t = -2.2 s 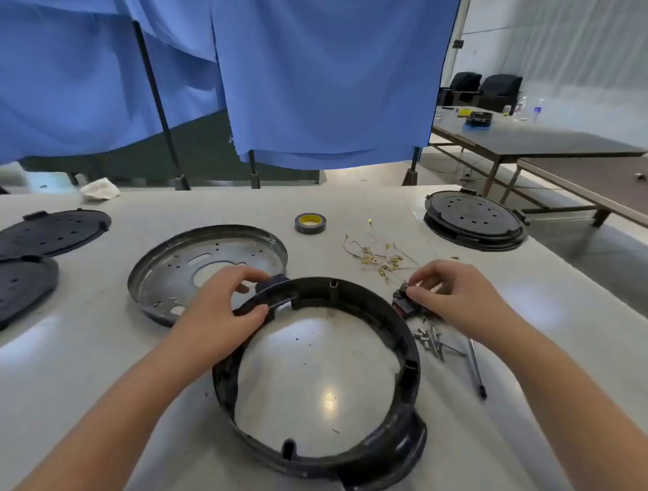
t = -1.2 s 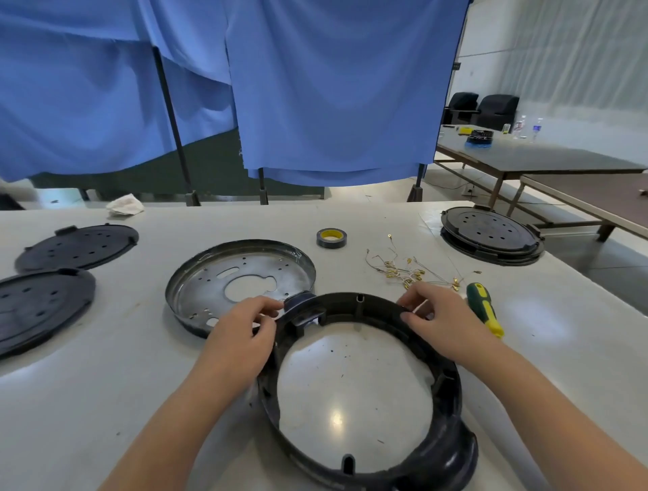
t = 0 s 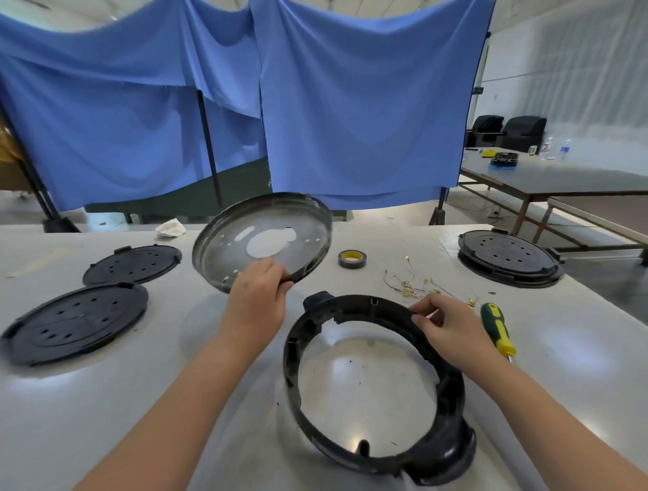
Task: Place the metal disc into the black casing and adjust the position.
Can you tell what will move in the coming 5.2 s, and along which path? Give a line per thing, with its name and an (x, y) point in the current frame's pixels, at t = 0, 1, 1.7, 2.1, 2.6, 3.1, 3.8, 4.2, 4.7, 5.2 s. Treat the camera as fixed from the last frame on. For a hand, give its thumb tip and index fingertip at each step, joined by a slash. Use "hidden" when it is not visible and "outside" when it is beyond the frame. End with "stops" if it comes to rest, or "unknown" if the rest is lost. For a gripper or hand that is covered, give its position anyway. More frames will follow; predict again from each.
perforated metal disc: (262, 242) (366, 299) (382, 297) (388, 299) (379, 324) (379, 316) (379, 338) (373, 357) (377, 360) (376, 367)
left hand: (284, 284)/(281, 289) (336, 373)/(346, 379) (310, 327)/(299, 291) (306, 336)/(299, 288) (286, 300)/(289, 289) (283, 295)/(293, 293) (284, 338)/(290, 332) (280, 336)/(299, 343) (285, 324)/(298, 341) (287, 322)/(299, 341)
right hand: (413, 316)/(410, 315) (432, 300)/(429, 284) (464, 287)/(451, 268) (465, 301)/(461, 278) (454, 273)/(442, 269) (468, 261)/(442, 268) (450, 279)/(433, 300) (441, 294)/(425, 310) (434, 308)/(428, 319) (438, 321)/(423, 315)

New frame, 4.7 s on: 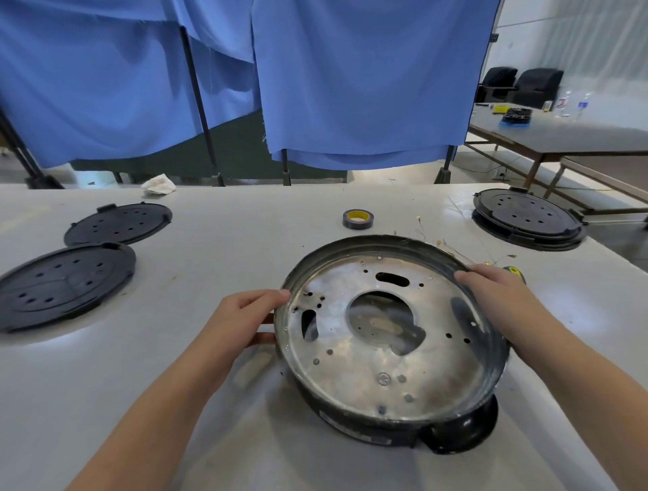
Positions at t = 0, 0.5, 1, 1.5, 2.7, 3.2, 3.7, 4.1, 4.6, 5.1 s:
perforated metal disc: (391, 329) (389, 336) (384, 329) (383, 323) (372, 311) (346, 274) (351, 269) (366, 276) (382, 264) (387, 264)
black ring-shaped casing: (387, 362) (387, 362) (387, 362) (387, 362) (374, 327) (344, 279) (346, 274) (360, 283) (372, 285) (380, 274)
left hand: (288, 290)/(303, 308) (290, 288)/(303, 307) (286, 286)/(298, 309) (401, 460)/(402, 385) (305, 289)/(306, 292) (281, 289)/(283, 279) (288, 286)/(288, 276) (291, 262)/(299, 277) (292, 279)/(307, 285) (307, 289)/(317, 302)
right hand: (455, 272)/(449, 284) (458, 286)/(443, 280) (451, 281)/(441, 274) (443, 275)/(435, 274) (431, 301)/(435, 296) (411, 269)/(415, 256) (407, 286)/(415, 261) (430, 275)/(425, 267) (435, 288)/(425, 295) (452, 267)/(448, 264)

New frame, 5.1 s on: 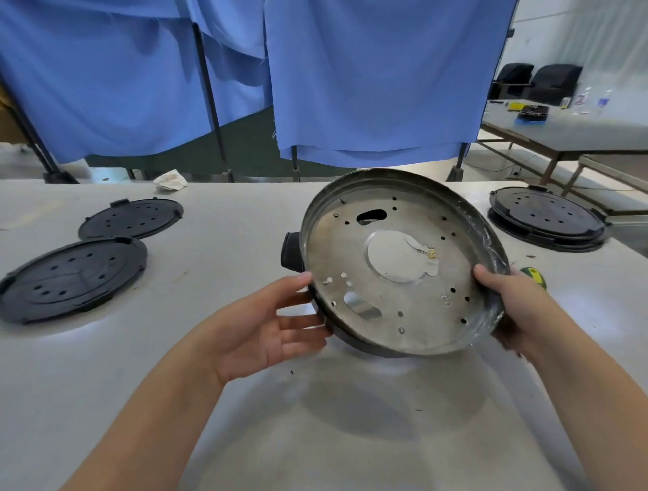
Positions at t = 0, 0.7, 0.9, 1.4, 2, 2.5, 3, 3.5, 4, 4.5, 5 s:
perforated metal disc: (402, 262) (396, 267) (395, 267) (391, 281) (391, 277) (396, 276) (389, 284) (391, 283) (391, 282) (393, 284) (397, 279)
black ring-shaped casing: (395, 272) (392, 272) (391, 274) (386, 303) (384, 300) (387, 301) (381, 307) (385, 305) (385, 304) (386, 306) (392, 294)
left hand: (320, 286)/(328, 301) (334, 324)/(334, 314) (334, 316)/(335, 312) (326, 298)/(330, 320) (325, 288)/(332, 324) (304, 275)/(325, 323) (321, 294)/(328, 327) (324, 296)/(329, 327) (321, 283)/(324, 325) (324, 300)/(330, 327) (332, 318)/(333, 321)
right hand: (469, 267)/(465, 264) (470, 261)/(467, 258) (469, 267)/(466, 262) (455, 271)/(461, 292) (320, 348)/(333, 322) (340, 302)/(342, 310) (329, 333)/(332, 319) (324, 347)/(313, 306) (325, 322)/(323, 309) (332, 339)/(325, 323) (338, 358)/(320, 315)

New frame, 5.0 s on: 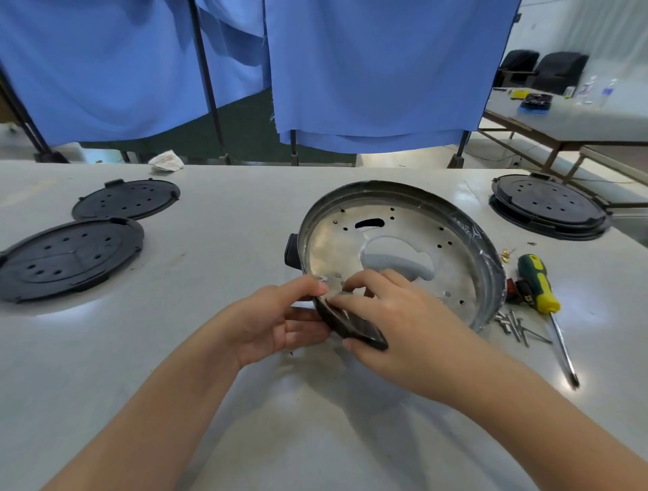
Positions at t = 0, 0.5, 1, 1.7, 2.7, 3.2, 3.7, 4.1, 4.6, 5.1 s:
perforated metal disc: (400, 262) (396, 250) (370, 245) (366, 248) (367, 238) (373, 236) (374, 235) (369, 235) (373, 242) (373, 240)
black ring-shaped casing: (395, 275) (390, 258) (367, 250) (364, 252) (365, 243) (371, 241) (372, 240) (367, 240) (371, 246) (372, 245)
left hand: (332, 300)/(333, 304) (321, 292)/(332, 297) (293, 282)/(308, 283) (283, 284)/(300, 280) (278, 259)/(300, 266) (288, 267)/(305, 268) (280, 266)/(304, 267) (278, 265)/(300, 267) (281, 269)/(303, 272) (281, 273)/(306, 274)
right hand: (339, 340)/(320, 296) (338, 351)/(341, 303) (464, 233)/(472, 206) (434, 272)/(443, 251) (445, 265)/(437, 254) (453, 247)/(450, 245) (471, 230)/(453, 245) (439, 267)/(446, 246) (437, 258)/(445, 244) (454, 238)/(451, 237)

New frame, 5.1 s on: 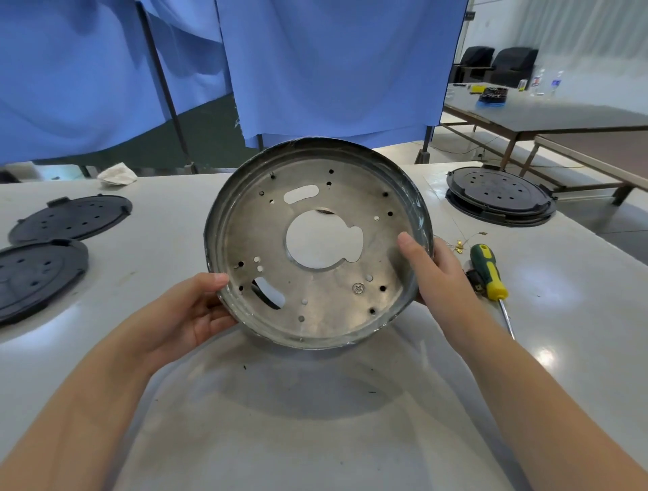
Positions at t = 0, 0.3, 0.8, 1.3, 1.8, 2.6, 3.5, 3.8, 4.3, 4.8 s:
perforated metal disc: (319, 243) (317, 242) (318, 245) (327, 245) (333, 256) (329, 259) (336, 267) (345, 264) (352, 254) (353, 257)
black ring-shaped casing: (318, 248) (316, 245) (316, 247) (323, 249) (331, 283) (327, 286) (334, 295) (342, 294) (348, 283) (348, 289)
small silver screw: hidden hidden hidden hidden hidden hidden hidden (419, 284) (318, 367) (290, 331)
left hand: (227, 285)/(254, 283) (231, 305)/(248, 287) (230, 308)/(249, 284) (240, 282)/(257, 271) (256, 271)/(266, 299) (257, 270)/(263, 303) (260, 274)/(272, 319) (260, 269)/(280, 318) (265, 313)/(282, 308) (280, 343)/(299, 312)
right hand: (396, 236)/(397, 235) (393, 248)/(400, 240) (393, 251)/(398, 235) (395, 251)/(399, 235) (402, 243)/(405, 259) (443, 302)/(443, 301) (451, 271)/(444, 269) (417, 287)/(417, 274) (315, 371)/(306, 364) (283, 341)/(279, 334)

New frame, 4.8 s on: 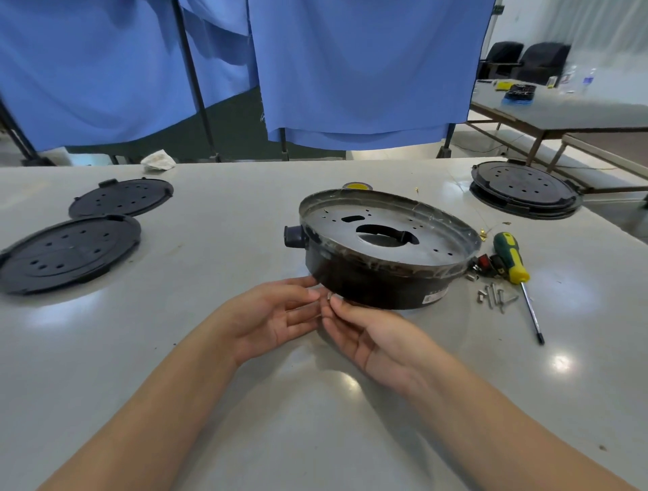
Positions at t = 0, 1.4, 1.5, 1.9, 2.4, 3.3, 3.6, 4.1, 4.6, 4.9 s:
black ring-shaped casing: (383, 261) (377, 258) (377, 258) (376, 257) (377, 260) (379, 259) (384, 258) (381, 259) (371, 253) (375, 255)
left hand: (321, 305)/(336, 281) (314, 297)/(312, 281) (316, 298)/(314, 282) (324, 298)/(337, 287) (323, 298)/(336, 286) (323, 295)/(333, 283) (325, 294)/(338, 281) (320, 291)/(332, 280) (317, 285)/(329, 274) (321, 290)/(333, 277)
right hand: (324, 304)/(319, 299) (356, 285)/(342, 274) (355, 283)/(343, 272) (353, 284)/(336, 277) (387, 366)/(379, 368) (358, 255)/(386, 261) (369, 264)/(386, 264) (372, 274)/(381, 266) (375, 209)/(373, 219) (362, 277)/(365, 254)

